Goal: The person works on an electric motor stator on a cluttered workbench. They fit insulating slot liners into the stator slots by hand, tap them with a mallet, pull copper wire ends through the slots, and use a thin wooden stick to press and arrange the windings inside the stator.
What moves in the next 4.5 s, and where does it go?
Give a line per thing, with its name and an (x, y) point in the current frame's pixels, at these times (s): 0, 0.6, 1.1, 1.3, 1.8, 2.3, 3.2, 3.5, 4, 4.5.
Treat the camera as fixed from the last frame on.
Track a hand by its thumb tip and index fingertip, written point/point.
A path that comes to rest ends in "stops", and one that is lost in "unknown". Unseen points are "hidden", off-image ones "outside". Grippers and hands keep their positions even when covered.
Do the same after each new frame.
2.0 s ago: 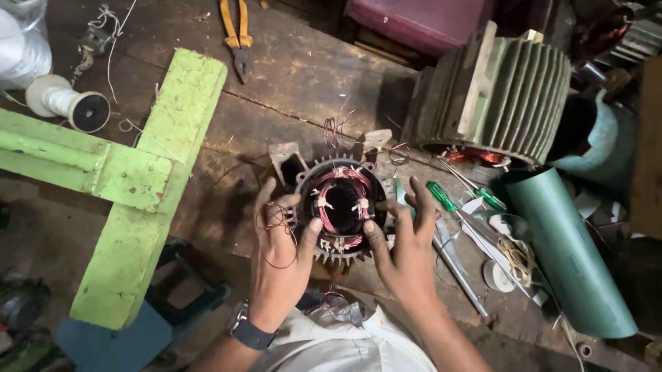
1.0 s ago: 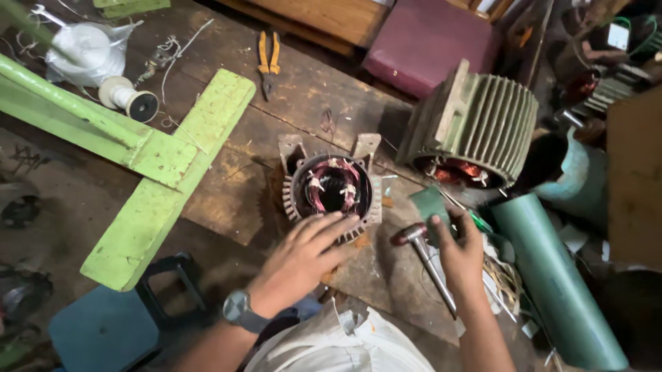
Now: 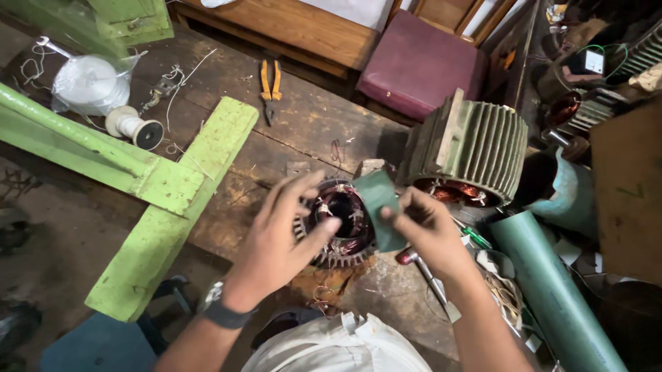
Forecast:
green insulating paper piece: (380, 210) (344, 193) hidden hidden hidden hidden hidden hidden hidden hidden
left hand: (327, 224)/(318, 174) (320, 199)/(321, 192) (333, 188)/(329, 191) (327, 194)/(322, 196) (319, 194)/(307, 197) (312, 199)/(298, 200) (310, 192)/(298, 199) (310, 194)/(298, 200) (313, 197)/(299, 205) (325, 196)/(319, 200)
right hand: (387, 213)/(397, 221) (373, 201)/(368, 191) (366, 198)/(350, 188) (362, 201)/(344, 186) (342, 197)/(344, 188) (337, 199)/(337, 193) (348, 200)/(350, 191) (350, 204)/(349, 192) (343, 196)/(348, 187) (366, 199)/(366, 189)

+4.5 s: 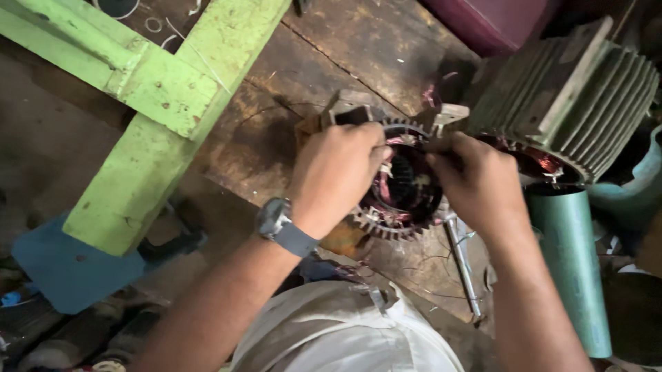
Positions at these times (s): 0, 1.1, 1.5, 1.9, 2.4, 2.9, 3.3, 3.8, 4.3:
left hand: (388, 149)/(375, 151) (383, 156)/(386, 152) (383, 160)/(387, 152) (382, 159)/(397, 145) (390, 155)/(392, 151) (354, 219)/(375, 202) (347, 207)/(372, 196) (388, 217)/(398, 200) (319, 105)/(317, 114)
right hand: (432, 158)/(434, 144) (445, 175)/(450, 164) (441, 185)/(446, 180) (437, 162)/(453, 149) (423, 160)/(437, 144) (408, 231)/(402, 206) (399, 244)/(391, 213) (470, 227)/(485, 187) (425, 203)/(419, 197)

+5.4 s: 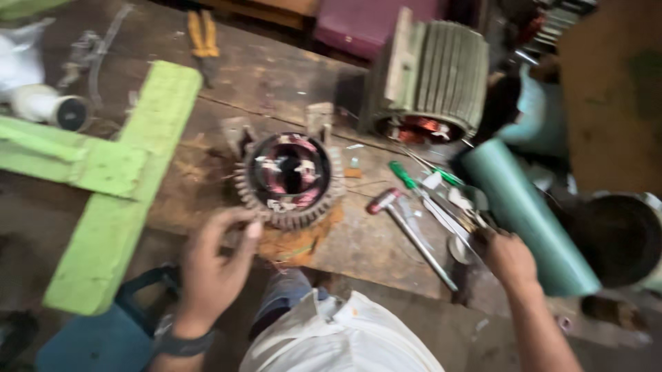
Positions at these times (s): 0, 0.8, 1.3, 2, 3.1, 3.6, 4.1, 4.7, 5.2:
small finned motor stator with copper windings: (290, 178) (291, 177) (299, 176) (310, 183) (305, 189) (304, 191) (297, 183) stops
large scissors with brass handles: (476, 220) (543, 246) (371, 249) (342, 234) (299, 158) (313, 164) (495, 254) (445, 219) (445, 219)
left hand: (253, 231)/(248, 218) (296, 176)/(294, 139) (306, 226)/(312, 186) (307, 218)/(320, 205) (306, 171)/(306, 147) (301, 173)/(304, 145) (256, 224)/(255, 190) (392, 231)/(387, 183) (347, 121)/(335, 53)
right hand: (479, 240)/(478, 230) (500, 324)/(503, 300) (431, 310)/(440, 288) (420, 290)/(431, 296) (380, 209)/(379, 211) (396, 232)/(394, 215) (513, 306)/(532, 299) (427, 250)/(432, 228) (418, 244)/(422, 226)

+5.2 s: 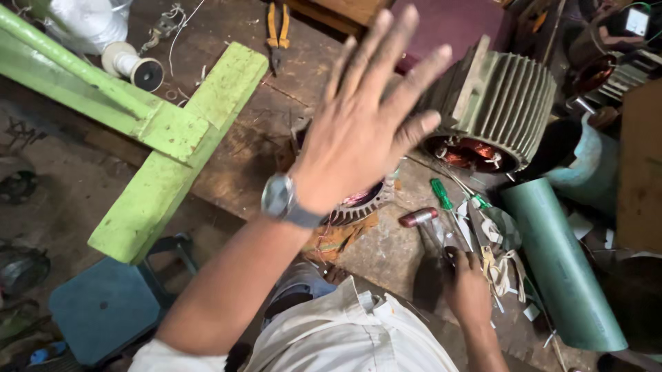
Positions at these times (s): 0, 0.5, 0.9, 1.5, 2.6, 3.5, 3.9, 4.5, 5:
red-tipped mallet with metal handle: (434, 246) (522, 251) (408, 202) (386, 200) (411, 163) (407, 145) (391, 158) (381, 240) (403, 195)
left hand: (426, 126)/(429, 63) (334, 186)/(336, 151) (331, 197)/(338, 176) (326, 197)/(341, 178) (324, 197)/(333, 178) (326, 202)/(336, 184) (325, 199)/(334, 181) (322, 191)/(331, 175) (323, 191)/(331, 178)
right hand: (444, 263)/(451, 246) (527, 299)/(536, 270) (440, 255)/(430, 222) (433, 255)/(397, 226) (467, 210)/(441, 177) (465, 200)/(436, 165) (459, 205)/(435, 173) (479, 277)/(424, 239) (464, 263)/(420, 238)

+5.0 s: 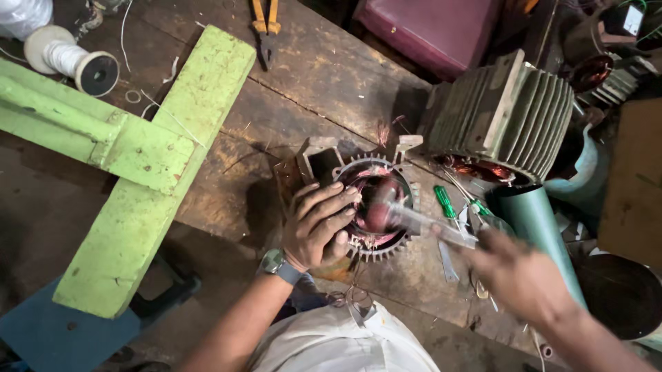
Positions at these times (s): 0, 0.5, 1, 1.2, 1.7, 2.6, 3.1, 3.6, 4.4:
small finned motor stator with copper windings: (370, 205) (373, 205) (374, 205) (375, 205) (372, 201) (366, 210) (366, 210) (369, 214) (360, 216)
red-tipped mallet with metal handle: (426, 225) (450, 199) (505, 127) (443, 229) (550, 189) (576, 323) (525, 300) (363, 243) (403, 278)
left hand: (345, 230)/(351, 212) (345, 228)/(350, 211) (343, 231)/(350, 215) (345, 228)/(349, 213) (353, 226)/(352, 210) (475, 197)/(492, 143) (385, 162)/(398, 143) (354, 191)/(371, 169) (337, 237)/(364, 180)
right hand: (481, 288)/(440, 267) (529, 258)/(507, 218) (540, 249)/(524, 204) (540, 284)/(495, 230) (578, 255)/(594, 219) (546, 361)/(572, 343) (450, 348)/(478, 333) (384, 312)/(390, 286) (436, 358)/(439, 327)

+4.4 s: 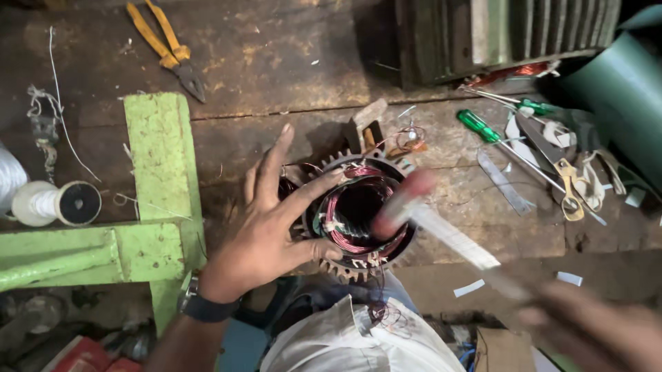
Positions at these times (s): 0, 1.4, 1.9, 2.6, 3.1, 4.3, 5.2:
red-tipped mallet with metal handle: (453, 240) (387, 253) (392, 233) (572, 268) (516, 268) (507, 212) (507, 212)
left hand: (338, 255)/(336, 178) (337, 259)/(333, 183) (328, 253)/(328, 175) (451, 155)/(477, 90) (437, 142)/(464, 49) (359, 247)/(347, 224) (374, 265)/(372, 240)
right hand: (522, 324)/(517, 284) (443, 330)/(432, 281) (432, 316)/(428, 268) (550, 351)/(575, 316) (502, 320)/(529, 292) (389, 241)/(363, 208) (393, 248)/(393, 220)

